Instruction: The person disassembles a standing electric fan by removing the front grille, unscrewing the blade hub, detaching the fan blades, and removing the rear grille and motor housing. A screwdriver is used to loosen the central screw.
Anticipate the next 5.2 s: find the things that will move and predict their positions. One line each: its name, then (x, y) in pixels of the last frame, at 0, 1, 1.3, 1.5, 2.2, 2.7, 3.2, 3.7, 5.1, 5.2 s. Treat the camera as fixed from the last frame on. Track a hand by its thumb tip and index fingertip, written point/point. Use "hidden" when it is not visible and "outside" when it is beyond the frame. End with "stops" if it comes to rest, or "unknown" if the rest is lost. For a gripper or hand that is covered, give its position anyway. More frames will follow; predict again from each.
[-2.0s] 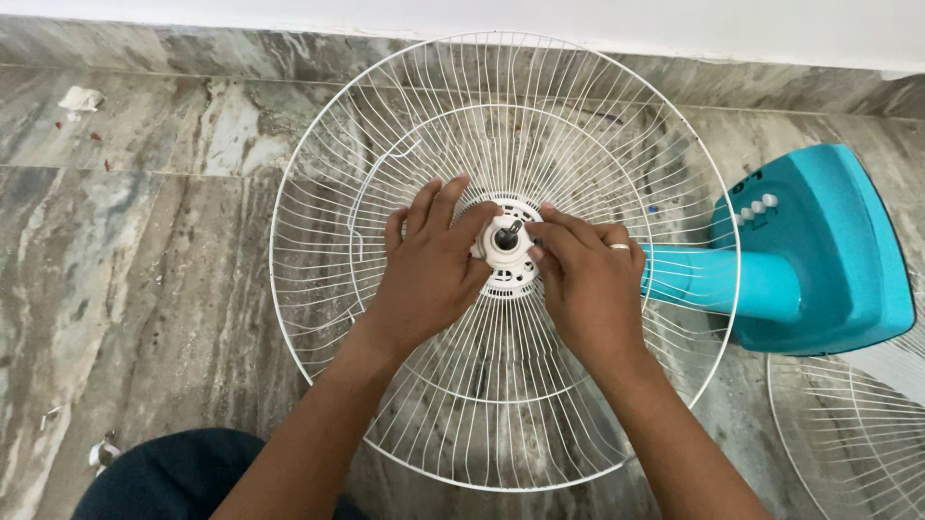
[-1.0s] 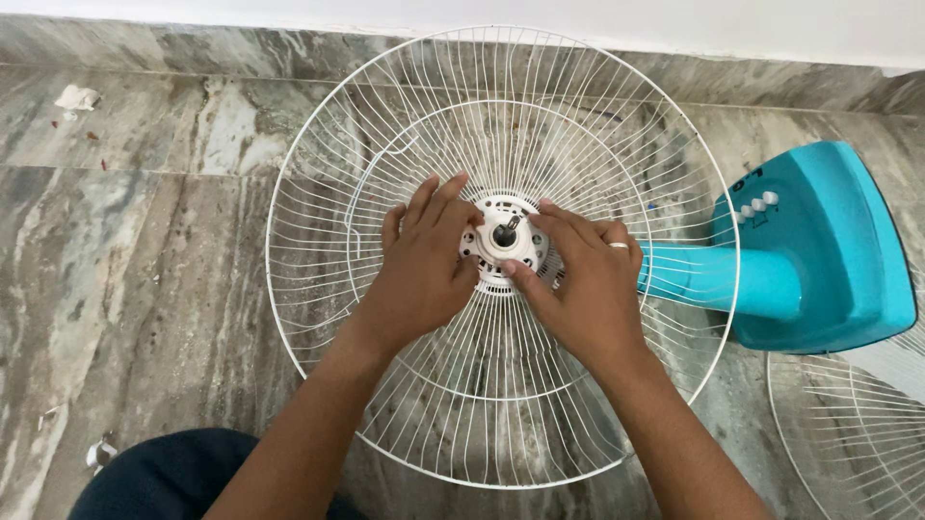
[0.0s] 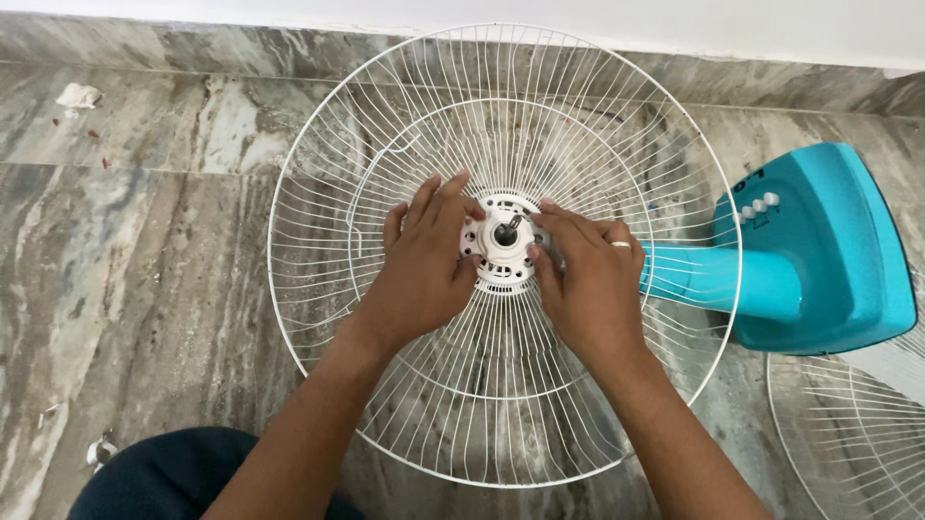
left hand: (472, 260)/(478, 218) (473, 257)/(476, 238) (468, 259)/(485, 199) (472, 260)/(480, 222) (474, 256)/(477, 229) (471, 258)/(496, 208) (473, 260)/(481, 220) (470, 259)/(473, 234) (470, 257)/(492, 194) (471, 260)/(489, 191)
right hand: (531, 256)/(536, 220) (513, 268)/(535, 223) (530, 253)/(533, 221) (510, 267)/(536, 224) (511, 268)/(535, 223) (526, 258)/(536, 223) (511, 266)/(536, 222) (520, 260)/(534, 223) stops

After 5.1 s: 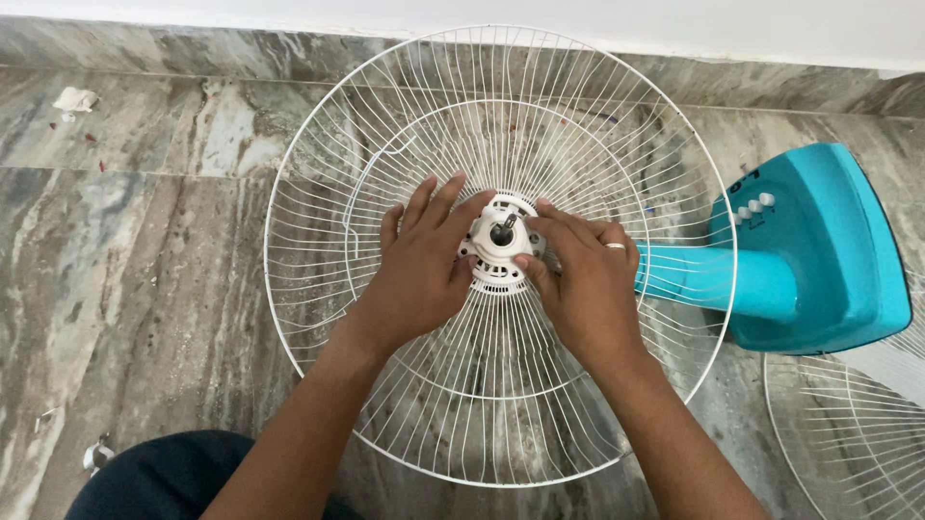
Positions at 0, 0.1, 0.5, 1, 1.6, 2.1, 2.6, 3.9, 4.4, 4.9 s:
left hand: (468, 256)/(490, 193) (469, 259)/(486, 189) (469, 257)/(490, 206) (468, 259)/(474, 208) (469, 257)/(495, 200) (471, 261)/(482, 214) (467, 259)/(486, 193) (468, 259)/(497, 202) (471, 259)/(476, 217) (468, 259)/(494, 195)
right hand: (516, 262)/(530, 222) (520, 261)/(530, 224) (515, 259)/(529, 221) (507, 269)/(532, 221) (525, 256)/(532, 222) (503, 276)/(534, 228) (514, 264)/(532, 219) (523, 257)/(531, 223) (504, 276)/(533, 228) (523, 256)/(529, 224)

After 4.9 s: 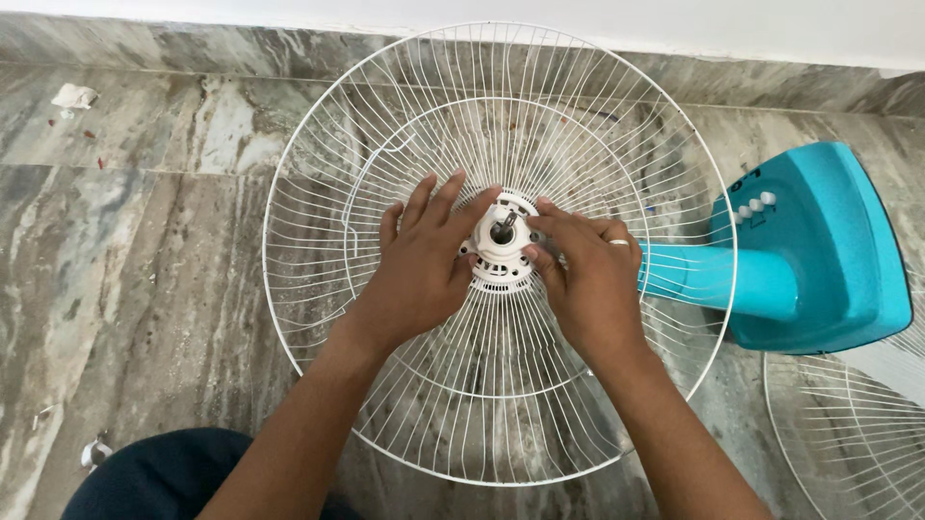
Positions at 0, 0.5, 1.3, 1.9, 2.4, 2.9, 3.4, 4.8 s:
left hand: (467, 256)/(494, 192) (471, 258)/(477, 218) (469, 258)/(491, 206) (469, 254)/(489, 189) (469, 257)/(477, 214) (470, 257)/(495, 200) (473, 257)/(478, 208) (470, 258)/(475, 215)
right hand: (523, 253)/(529, 221) (507, 270)/(533, 225) (525, 249)/(532, 222) (518, 258)/(530, 221) (506, 271)/(532, 226) (527, 250)/(531, 220) (511, 266)/(533, 224) (509, 270)/(531, 223)

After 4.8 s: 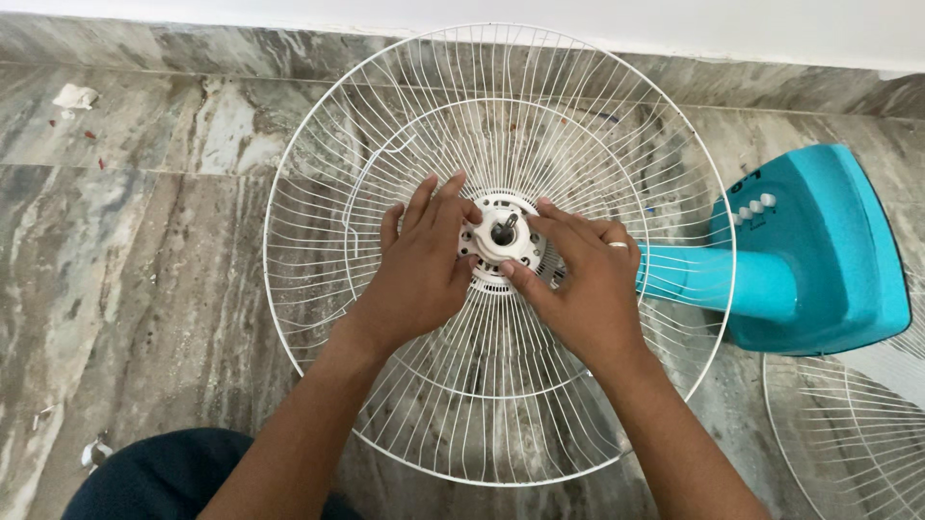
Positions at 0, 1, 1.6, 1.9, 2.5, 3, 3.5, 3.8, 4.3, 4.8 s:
white plastic lock nut: (502, 234) (502, 232) (504, 229) (504, 226) (496, 235) (497, 242) (506, 208) (538, 216) (889, 351) (862, 429)
left hand: (470, 258)/(474, 215) (467, 257)/(483, 209) (471, 255)/(480, 210) (470, 256)/(481, 213) (496, 250)/(489, 236) (491, 250)/(490, 231) (490, 238)/(499, 203) (556, 247)/(560, 197) outside (890, 497)/outside
right hand: (508, 270)/(530, 223) (508, 270)/(527, 218) (526, 253)/(528, 222) (530, 245)/(527, 220) (519, 246)/(519, 214) (525, 249)/(520, 217) (530, 234)/(533, 189) (580, 251)/(580, 203) outside outside

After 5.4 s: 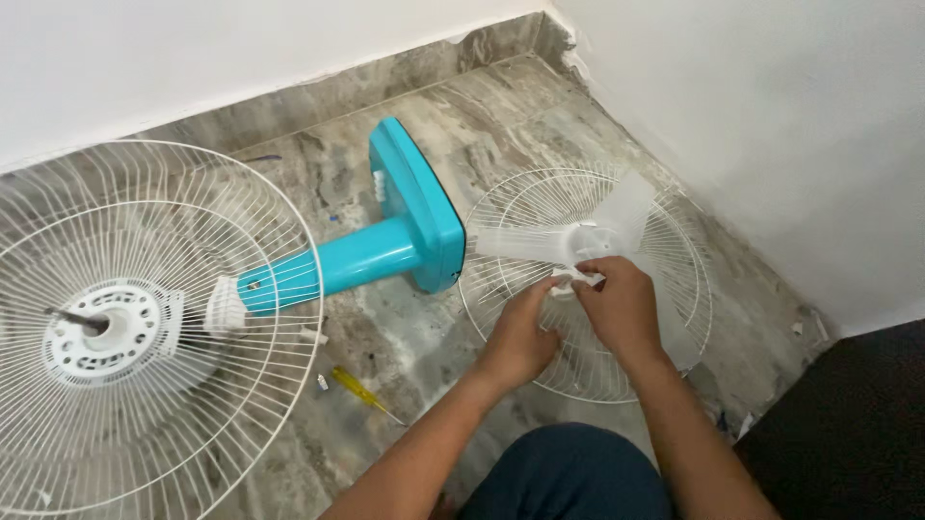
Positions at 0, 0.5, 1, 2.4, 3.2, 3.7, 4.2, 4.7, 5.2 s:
white wire rear fan grille: (107, 332) (107, 332) (107, 332) (107, 332) (107, 332) (89, 342) (101, 333) (164, 289) (400, 243)
left hand: (557, 334)/(561, 277) (418, 285)/(403, 235) (9, 427)/outside outside outside outside outside outside (63, 362)/(8, 297)
right hand: (577, 283)/(584, 262) (461, 242)/(468, 219) (192, 354)/(195, 324) (155, 373)/(160, 294) (248, 294)/(264, 231) (220, 267)/(249, 213) (210, 257)/(241, 210) (296, 228)/(332, 161) (602, 197)/(626, 142)

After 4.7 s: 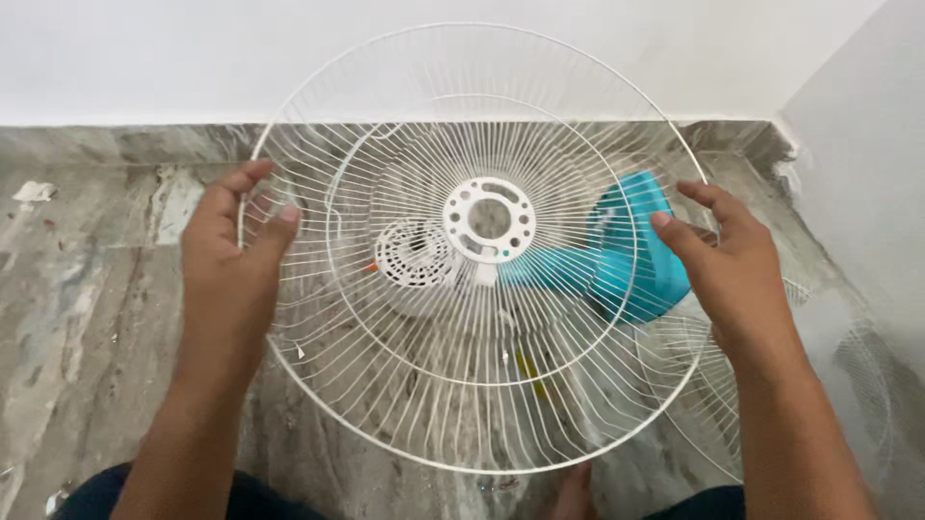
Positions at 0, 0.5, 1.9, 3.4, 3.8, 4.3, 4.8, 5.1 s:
white wire rear fan grille: (488, 225) (653, 260) (777, 363) (764, 343) stops
left hand: (293, 211)/(271, 167) (523, 245)/(498, 192) (755, 307)/(750, 271) (381, 306)/(352, 248) (376, 304)/(353, 248) (380, 294)/(356, 237) (378, 294)/(360, 247) (375, 297)/(361, 257)
right hand: (657, 220)/(679, 183) outside outside (497, 292)/(506, 253) (452, 297)/(471, 232) (441, 300)/(464, 228) (436, 309)/(449, 241) (435, 307)/(447, 241)

